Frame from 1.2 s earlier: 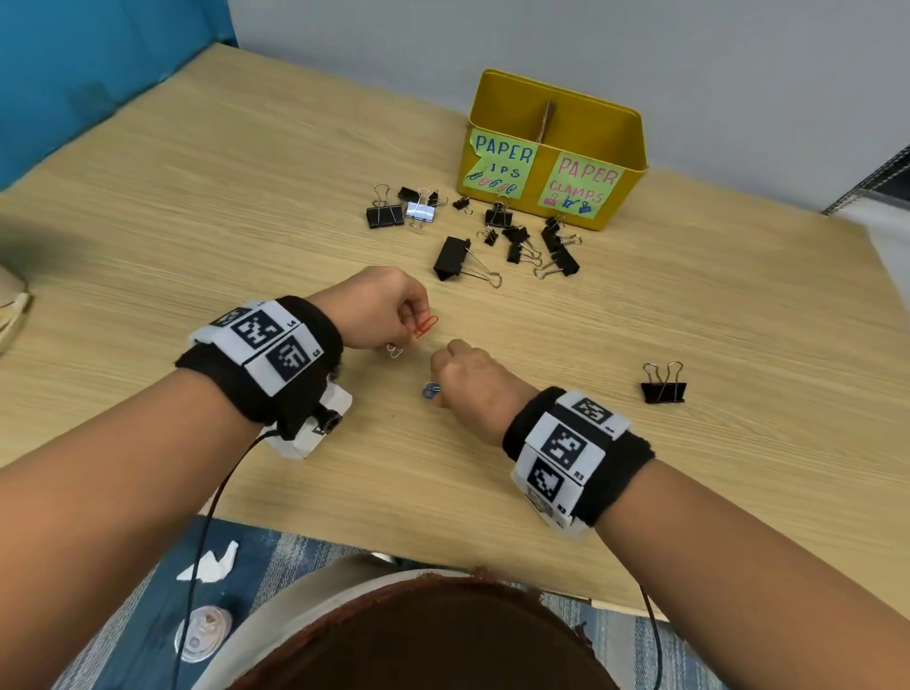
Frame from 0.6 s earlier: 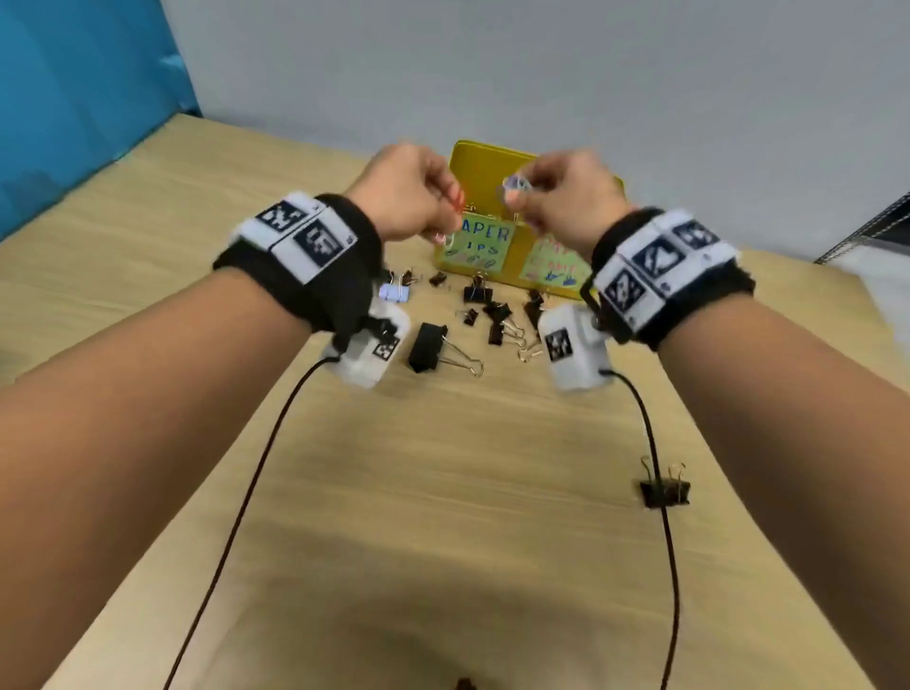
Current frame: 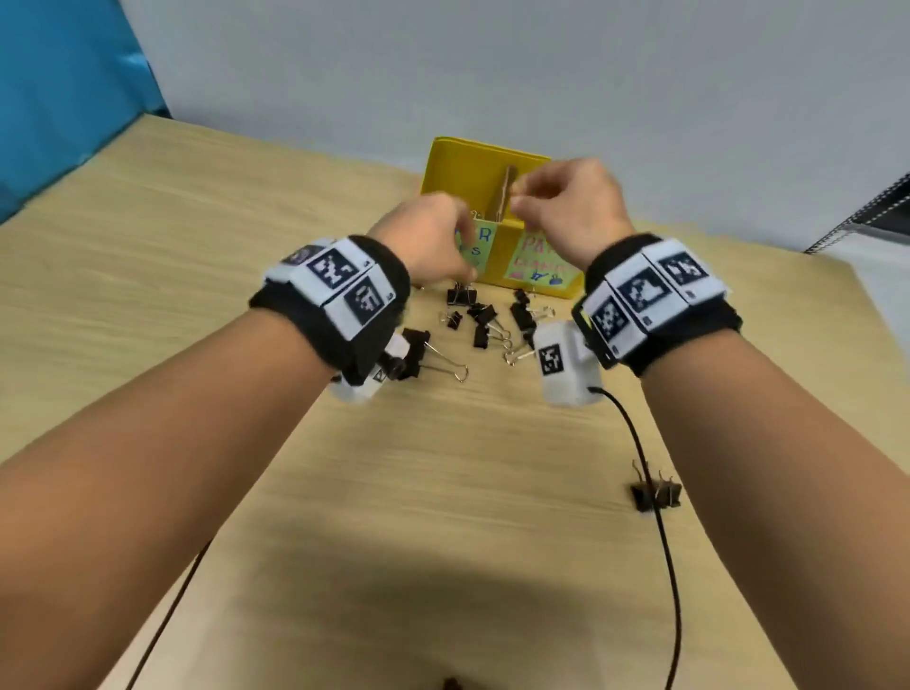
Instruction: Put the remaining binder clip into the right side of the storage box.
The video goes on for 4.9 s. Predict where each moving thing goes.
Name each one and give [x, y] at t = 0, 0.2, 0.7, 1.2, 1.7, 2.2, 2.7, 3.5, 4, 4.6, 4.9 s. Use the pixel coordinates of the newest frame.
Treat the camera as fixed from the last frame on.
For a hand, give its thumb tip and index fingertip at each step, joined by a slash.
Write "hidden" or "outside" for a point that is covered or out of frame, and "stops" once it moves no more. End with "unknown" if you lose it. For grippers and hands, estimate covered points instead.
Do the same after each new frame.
large black binder clip: [414, 351] [453, 375] [442, 360] [447, 351] [451, 343] [543, 177] [514, 223] stops
wide black binder clip: [655, 494] [637, 480] [594, 447] [545, 394] [547, 362] hidden hidden hidden hidden hidden hidden
black binder clip: [532, 337] [532, 337] [532, 337] [527, 356] [532, 318] hidden hidden hidden hidden hidden hidden
black binder clip: [522, 317] [522, 317] [522, 317] [522, 317] [522, 317] [522, 317] [521, 321] [506, 343] [509, 349] [587, 164] hidden
black binder clip: [461, 296] [461, 296] [461, 296] [461, 296] [461, 296] [461, 296] [460, 310] [460, 334] [459, 338] [464, 352] [445, 353]
black binder clip: [481, 337] [481, 337] [481, 337] [481, 337] [481, 337] [481, 337] [481, 337] [477, 350] [485, 357] stops
black binder clip: [482, 313] [482, 313] [482, 313] [482, 313] [482, 313] [482, 313] [486, 321] [467, 339] hidden hidden hidden
left hand: [473, 268]/[475, 235] [441, 407]/[454, 336] [421, 391]/[433, 366] [456, 355]/[454, 322] [466, 365]/[452, 343] [564, 193]/[555, 172] [491, 349]/[502, 292] [479, 390]/[467, 321] [457, 342]/[469, 331] [470, 366]/[476, 342] [451, 362]/[450, 347]
right hand: [509, 197]/[507, 191] [559, 395]/[566, 358] [589, 425]/[575, 401] [529, 367]/[521, 345] [528, 331]/[524, 301] [611, 204]/[594, 150] [510, 336]/[516, 286] [470, 368]/[495, 330] [498, 353]/[491, 343] [557, 161]/[566, 131] [490, 323]/[503, 281]

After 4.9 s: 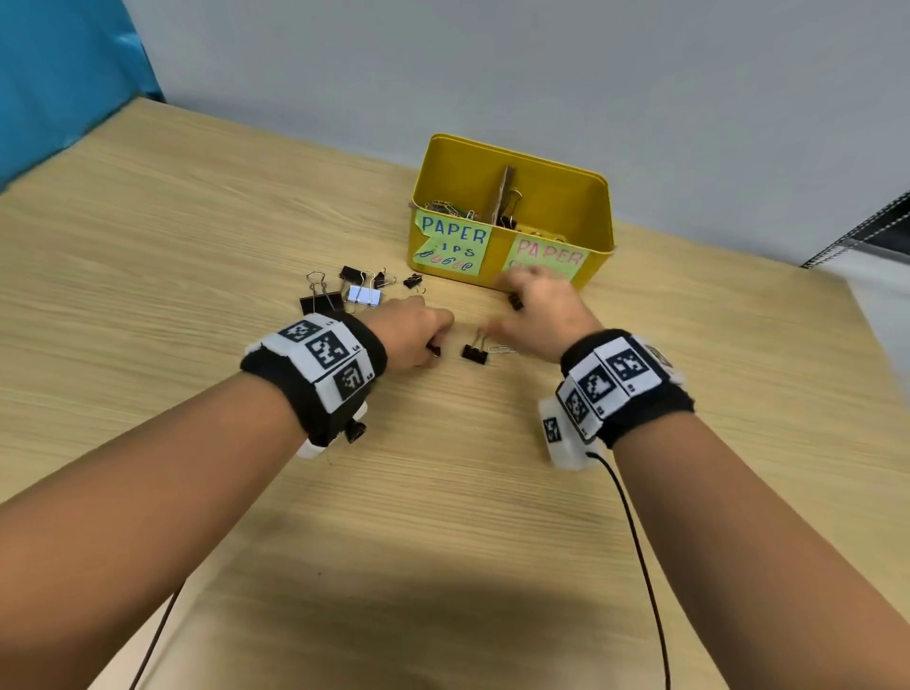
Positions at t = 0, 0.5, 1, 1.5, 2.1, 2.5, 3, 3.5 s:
black binder clip: [434, 349] [573, 175] hidden hidden hidden hidden hidden hidden
black binder clip: [475, 354] [481, 336] [474, 339] [543, 171] hidden hidden hidden hidden
light blue binder clip: [364, 296] [364, 296] [364, 296] [364, 296] [357, 323] [322, 323] [303, 333] [350, 295]
wide black binder clip: [321, 303] hidden hidden hidden [316, 351] [293, 359] [278, 365] [324, 327]
small black binder clip: [380, 280] [380, 280] [380, 280] [380, 280] [380, 280] [380, 280] [371, 296] [466, 235]
left hand: [439, 358]/[439, 343] [581, 186]/[575, 169] [459, 216]/[474, 181] [356, 339]/[372, 284] [359, 346]/[359, 303] [319, 335]/[325, 303] [301, 337]/[305, 324] [337, 297]/[346, 290]
right hand: [480, 320]/[495, 279] [484, 343]/[480, 328] [480, 339]/[475, 332] [534, 169]/[526, 160] [396, 367]/[396, 347] [405, 288]/[379, 261] [379, 299]/[356, 297] [460, 251]/[441, 226]

